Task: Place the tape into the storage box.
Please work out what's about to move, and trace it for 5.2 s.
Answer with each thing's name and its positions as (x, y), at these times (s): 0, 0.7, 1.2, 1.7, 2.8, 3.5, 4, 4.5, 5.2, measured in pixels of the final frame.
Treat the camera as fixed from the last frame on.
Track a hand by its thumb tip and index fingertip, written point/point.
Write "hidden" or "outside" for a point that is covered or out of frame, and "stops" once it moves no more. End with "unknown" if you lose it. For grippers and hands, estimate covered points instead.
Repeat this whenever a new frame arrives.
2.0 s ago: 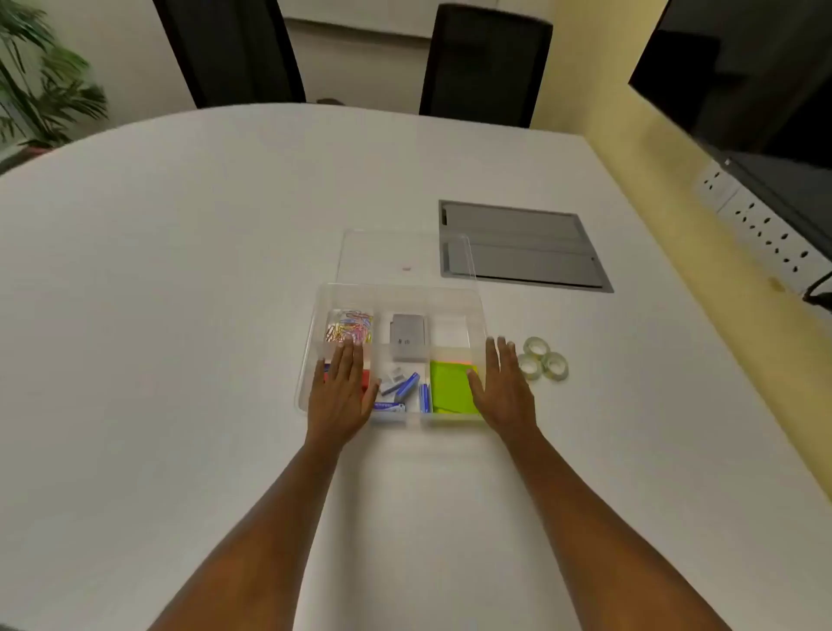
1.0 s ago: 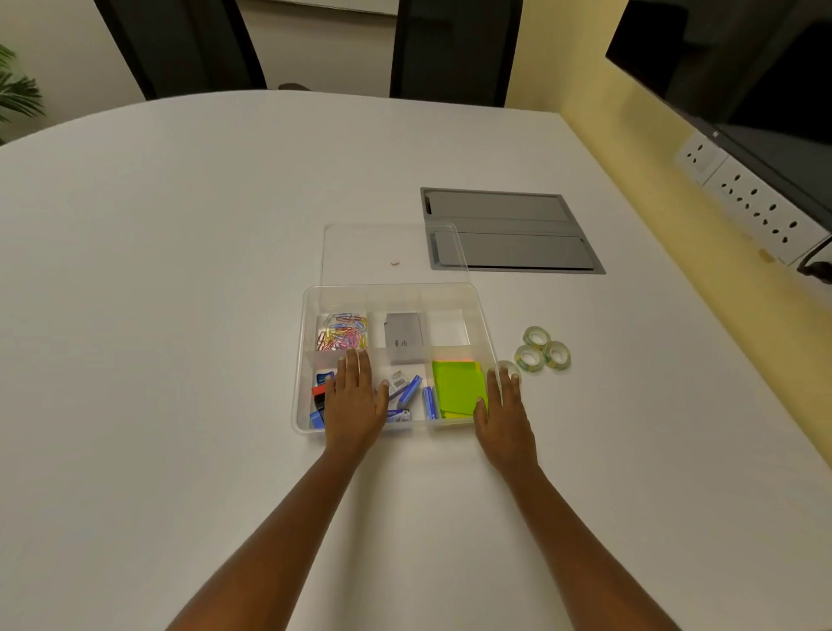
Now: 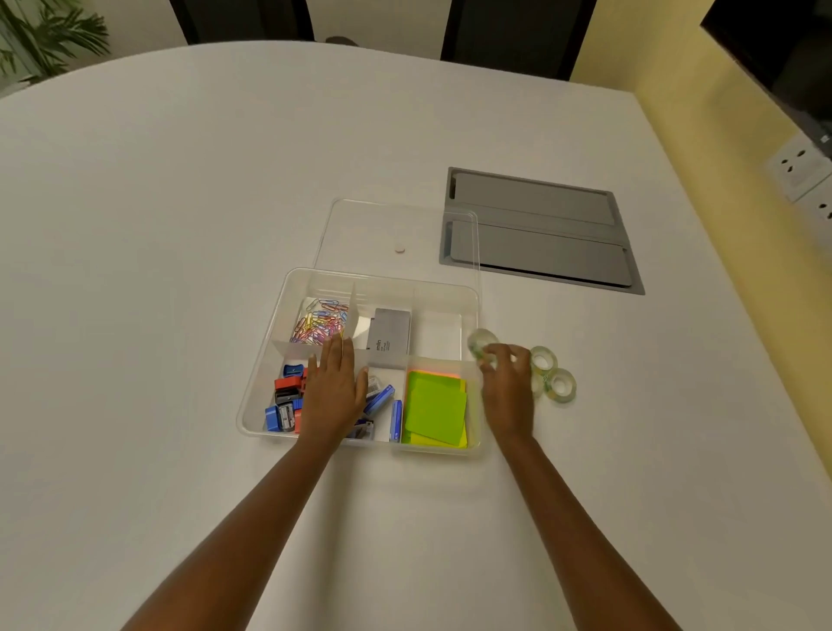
roll of clear tape: (482, 343) (433, 347) stops
roll of clear tape: (534, 383) (523, 384) (468, 333) (453, 356) stops
roll of clear tape: (560, 385) (560, 385) (560, 385) (557, 379) (426, 351) stops
roll of clear tape: (542, 360) (542, 360) (542, 360) (542, 360) (535, 358) (459, 313) (453, 342) (453, 342) (447, 333)
right hand: (486, 364)/(486, 353) (517, 393)/(529, 383) (462, 336)/(461, 328) (540, 383)/(545, 372) (526, 361)/(532, 345) (467, 319)/(466, 310) (465, 359)/(455, 344) (463, 361)/(460, 345) (467, 333)/(459, 334)

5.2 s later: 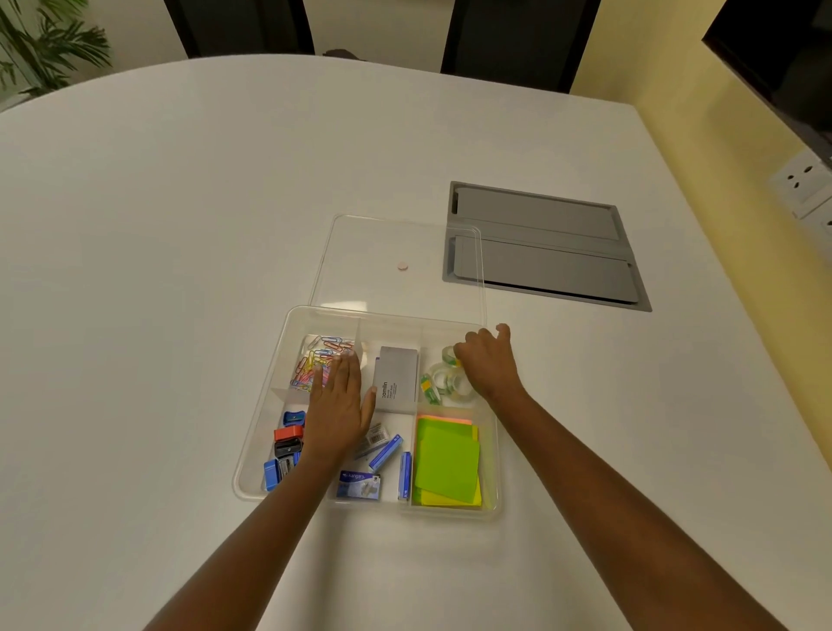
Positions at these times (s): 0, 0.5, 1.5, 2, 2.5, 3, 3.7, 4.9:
roll of clear tape: (429, 388) (429, 388) (450, 354) stops
right hand: (473, 354)/(465, 354) (462, 381)/(450, 376) (454, 360)/(460, 352) (451, 383)/(442, 378) (452, 361)/(448, 344) (447, 361)/(465, 340) (448, 383)/(437, 374) (449, 364)/(459, 313)

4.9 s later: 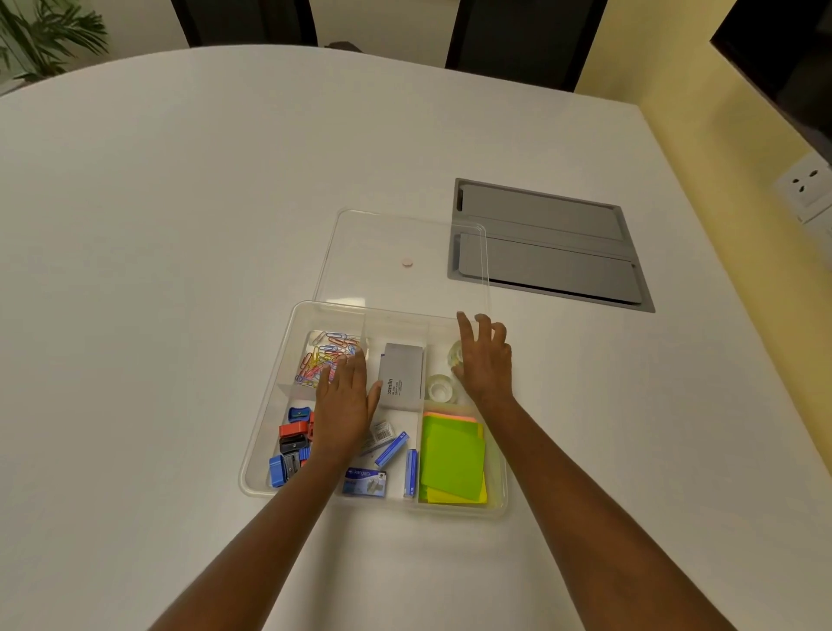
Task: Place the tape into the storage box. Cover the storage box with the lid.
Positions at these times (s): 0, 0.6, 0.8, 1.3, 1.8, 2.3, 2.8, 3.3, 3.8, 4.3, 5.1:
clear plastic storage box: (381, 406) (381, 406) (390, 401) (397, 385) stops
clear lid with red dot: (407, 261) (407, 261) (407, 261) (407, 261) (405, 253) (408, 229) (418, 192) (419, 190) (410, 275) (396, 366) (399, 380)
roll of clear tape: (459, 354) (472, 339) stops
left hand: (380, 385)/(356, 348) (352, 363)/(338, 335) (291, 377)/(279, 334) (304, 345)/(297, 323) (298, 257)/(309, 276) (300, 234)/(312, 233) (284, 177)/(280, 163) (280, 227)/(284, 224) (283, 294)/(271, 277) (278, 369)/(269, 362) (282, 379)/(278, 369)
right hand: (455, 362)/(465, 311) (484, 382)/(503, 352) (495, 389)/(507, 363) (498, 374)/(509, 351) (499, 291)/(489, 312) (513, 268)/(494, 256) (562, 165)/(550, 163) (643, 122)/(654, 104) (537, 336)/(541, 321) (509, 393)/(514, 382) (509, 416)/(513, 406)

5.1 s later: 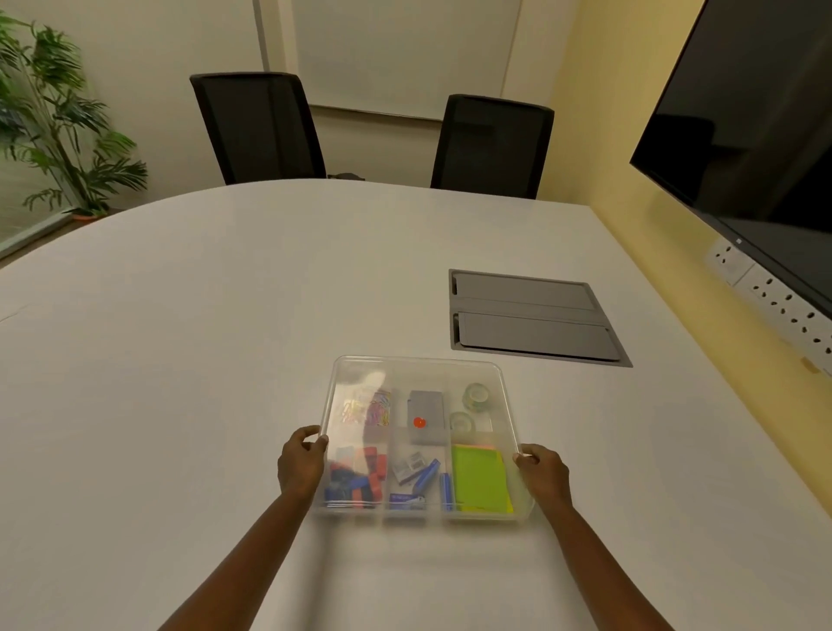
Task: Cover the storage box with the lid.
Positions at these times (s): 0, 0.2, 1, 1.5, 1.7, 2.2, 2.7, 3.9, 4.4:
left hand: (321, 437)/(315, 430) (316, 445)/(312, 442) (315, 459)/(312, 466) (317, 453)/(323, 458) (319, 455)/(323, 458) (357, 463)/(324, 427) (360, 454)/(332, 414) (379, 385)/(360, 360) (385, 374)/(363, 346)
right hand: (519, 459)/(521, 451) (518, 464)/(520, 455) (519, 472)/(530, 458) (482, 465)/(505, 443) (481, 467)/(507, 444) (423, 467)/(436, 469) (419, 460)/(433, 426) (478, 392)/(502, 369) (477, 392)/(502, 369)

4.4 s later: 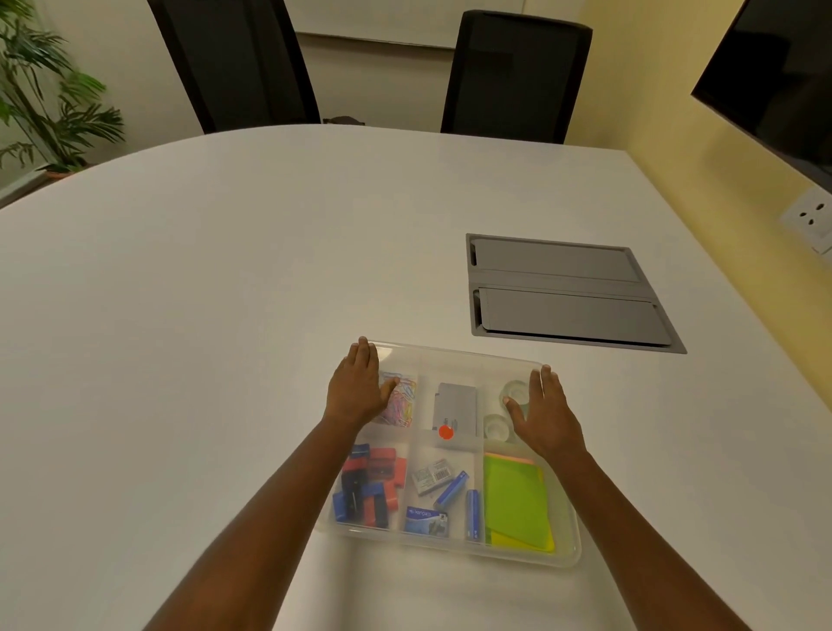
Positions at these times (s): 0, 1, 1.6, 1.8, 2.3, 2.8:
clear plastic storage box: (451, 450) (448, 452) (448, 449) (450, 428) (450, 386) (452, 385)
clear lid with red dot: (449, 440) (446, 441) (448, 438) (450, 417) (450, 376) (450, 377)
left hand: (396, 375)/(368, 339) (348, 434)/(336, 397) (334, 444)/(347, 449) (340, 424)/(354, 428) (351, 381)/(360, 391) (386, 397)/(370, 361)
right hand: (508, 395)/(537, 366) (552, 465)/(563, 433) (563, 473)/(564, 467) (564, 445)/(563, 442) (554, 401)/(552, 402) (515, 391)/(525, 372)

